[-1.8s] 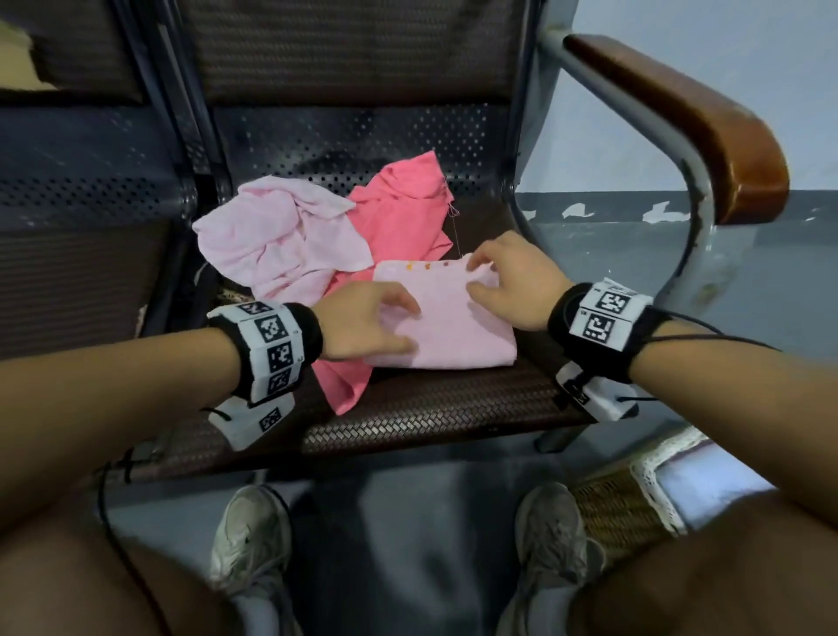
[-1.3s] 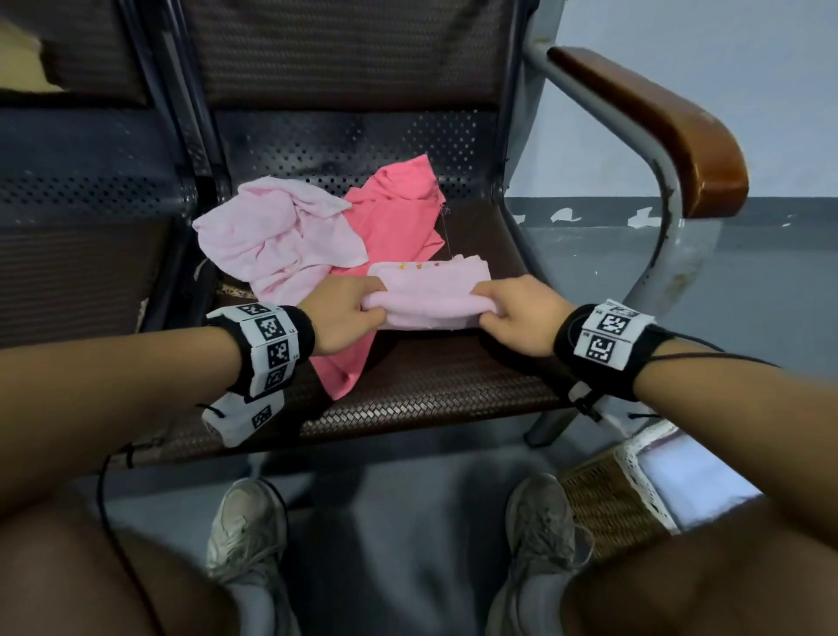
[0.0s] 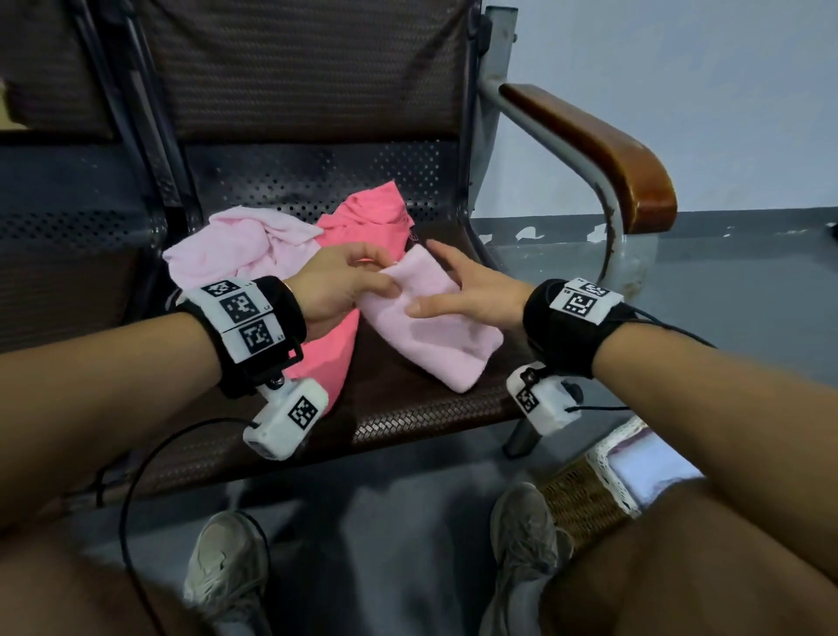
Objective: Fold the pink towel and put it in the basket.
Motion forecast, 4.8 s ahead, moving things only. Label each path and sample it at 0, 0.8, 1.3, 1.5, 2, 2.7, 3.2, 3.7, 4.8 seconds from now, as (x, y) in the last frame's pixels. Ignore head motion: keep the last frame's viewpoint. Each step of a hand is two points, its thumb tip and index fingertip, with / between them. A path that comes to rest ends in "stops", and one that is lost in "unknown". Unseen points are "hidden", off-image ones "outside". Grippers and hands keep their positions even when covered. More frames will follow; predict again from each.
light pink towel: (432, 323) (690, 411) (809, 626) (785, 621) outside hidden hidden hidden hidden
coral pink towel: (364, 233) (364, 233) (364, 233) (364, 233) (364, 233) (364, 233) (366, 251) (343, 292) (352, 298)
left hand: (394, 299)/(393, 271) (637, 413)/(626, 409) (768, 616)/(731, 595) (737, 610)/(702, 588) (771, 478)/(758, 486) (352, 358)/(343, 340) (315, 328)/(320, 330) (330, 313)/(324, 290) (282, 253)/(290, 263)
right hand: (409, 311)/(423, 258) (689, 359)/(671, 358) (822, 586)/(820, 591) (789, 578)/(796, 597) (797, 446)/(786, 458) (366, 327)/(370, 336) (357, 346)/(336, 305) (334, 275)/(337, 268) (408, 273)/(412, 289)

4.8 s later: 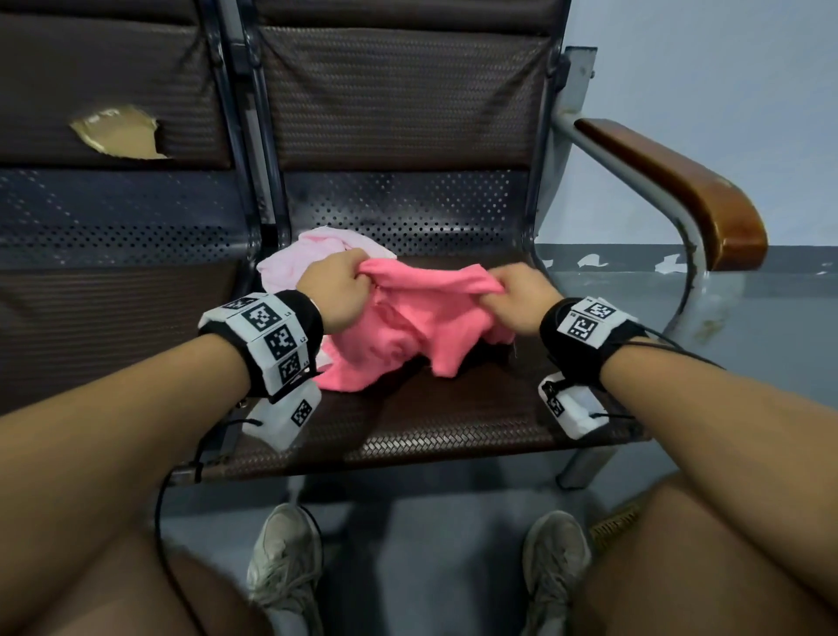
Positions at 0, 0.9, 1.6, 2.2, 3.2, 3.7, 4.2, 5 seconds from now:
coral pink towel: (416, 315) (454, 323) (436, 317) (431, 291) (422, 310) (421, 302) (435, 310) (440, 255)
left hand: (369, 273)/(375, 281) (426, 310)/(422, 269) (402, 278)/(403, 287) (377, 218)/(384, 244) (337, 197)/(358, 211) (329, 247)/(345, 231) (321, 256)/(335, 270) (324, 79)/(315, 119)
right hand: (480, 296)/(483, 312) (489, 272)/(497, 267) (485, 243)/(475, 252) (524, 239)/(518, 221) (456, 288)/(474, 308) (514, 277)/(510, 289) (564, 276)/(533, 243) (600, 142)/(615, 177)

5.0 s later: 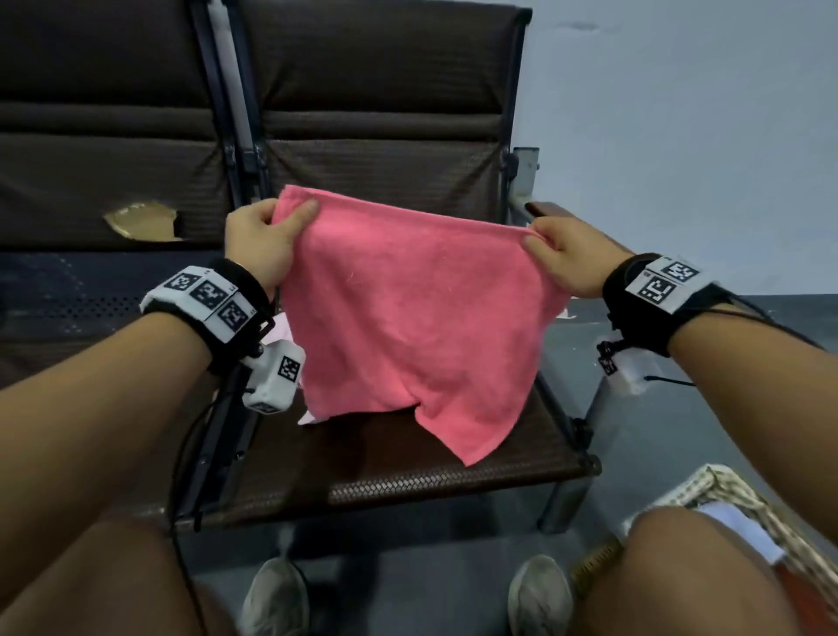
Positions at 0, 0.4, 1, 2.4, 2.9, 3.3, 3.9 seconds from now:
coral pink towel: (419, 315) (429, 321) (445, 331) (434, 411) (429, 394) (424, 390) (432, 400)
left hand: (317, 199)/(310, 222) (375, 193)/(373, 238) (415, 275)/(418, 227) (389, 405)/(394, 404) (390, 370)/(382, 347) (384, 429)/(395, 392) (382, 383)/(376, 396)
right hand: (522, 236)/(537, 260) (467, 223)/(473, 257) (488, 266)/(442, 262) (465, 392)/(464, 395) (455, 356)/(460, 340) (460, 428)/(449, 387) (469, 375)/(477, 380)

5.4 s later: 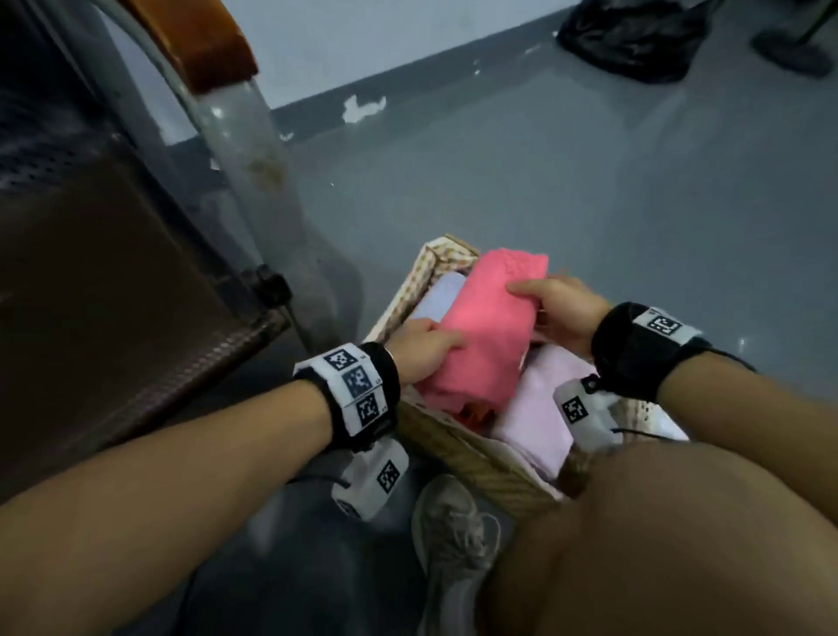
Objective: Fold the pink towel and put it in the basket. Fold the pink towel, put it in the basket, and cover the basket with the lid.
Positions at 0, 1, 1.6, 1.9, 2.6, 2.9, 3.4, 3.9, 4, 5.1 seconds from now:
coral pink towel: (487, 330) (455, 375) stops
light pink towel: outside outside outside outside outside (21, 281) (76, 312) (62, 302) (59, 302) (78, 293)
left hand: (464, 337)/(455, 338) (389, 296)/(388, 296) outside outside outside outside outside outside outside outside
right hand: (504, 288)/(504, 289) (421, 277)/(441, 282) outside outside outside outside outside outside outside outside

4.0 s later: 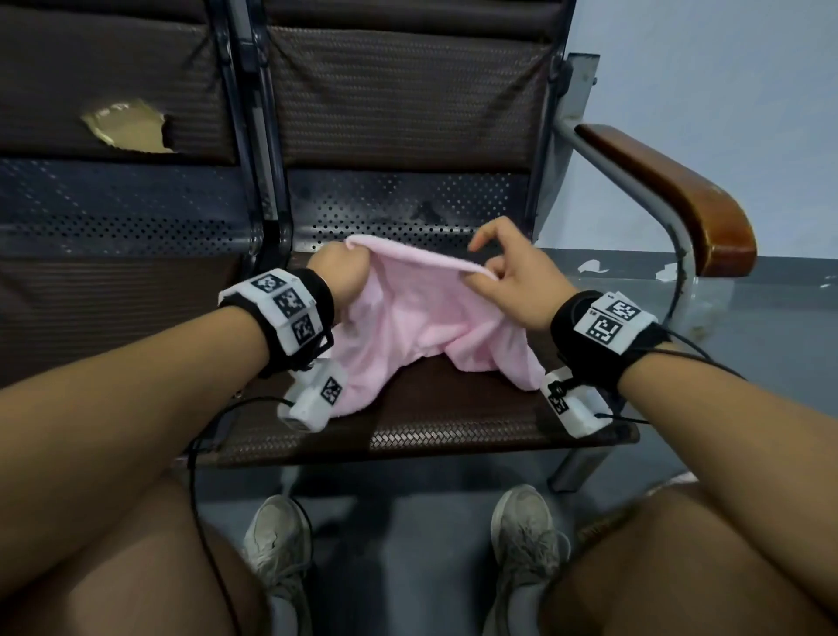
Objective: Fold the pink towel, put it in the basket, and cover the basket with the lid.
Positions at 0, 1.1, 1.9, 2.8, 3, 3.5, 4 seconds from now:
light pink towel: (422, 315) (434, 315) (419, 316) (420, 298) (423, 291) (431, 254) (429, 270)
left hand: (361, 251)/(365, 271) (398, 228)/(403, 231) (326, 233)/(343, 242) (313, 254)/(324, 245) (344, 259)/(334, 244) (303, 122)/(308, 144) (340, 83)/(345, 117)
right hand: (469, 271)/(477, 254) (462, 302)/(479, 318) (474, 337)/(504, 342) (514, 297)/(513, 305) (523, 257)/(529, 283) (598, 192)/(584, 199) (547, 111)/(551, 149)

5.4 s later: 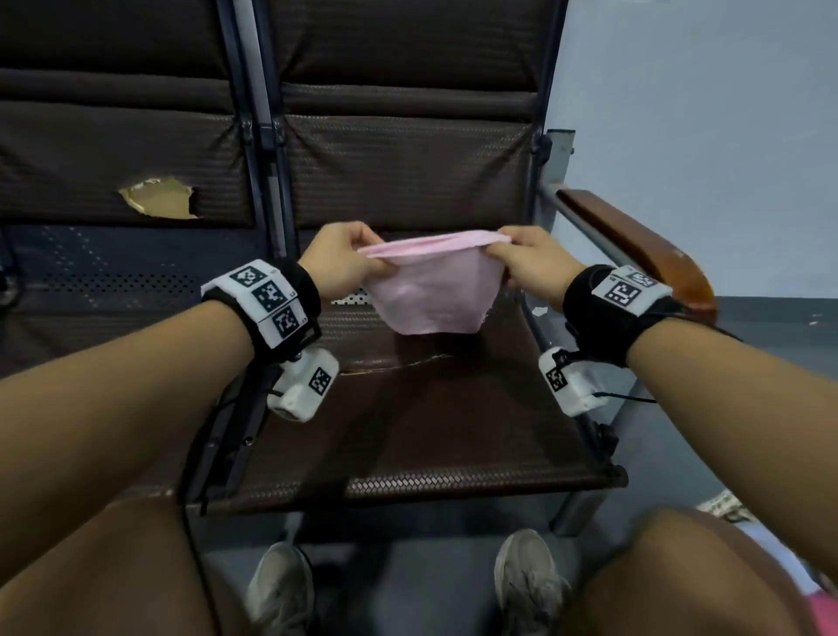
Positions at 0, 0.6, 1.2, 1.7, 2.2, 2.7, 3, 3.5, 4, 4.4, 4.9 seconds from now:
light pink towel: (435, 281) (427, 388) (429, 382) (440, 394) (448, 396) (518, 398) (731, 479) (741, 578) (734, 580) stops
left hand: (396, 266)/(384, 253) (387, 355)/(386, 355) (402, 419)/(405, 370) (392, 375)/(382, 390) (410, 377)/(396, 389) (536, 344)/(527, 316) (708, 515)/(689, 478) (709, 568)/(689, 542) (767, 484)/(751, 494) (744, 483)/(740, 483) outside
right hand: (487, 241)/(482, 257) (471, 364)/(465, 359) (447, 399)/(450, 375) (481, 373)/(494, 386) (486, 385)/(500, 394) (522, 370)/(519, 341) (747, 439)/(731, 430) (772, 565)/(774, 575) outside outside outside

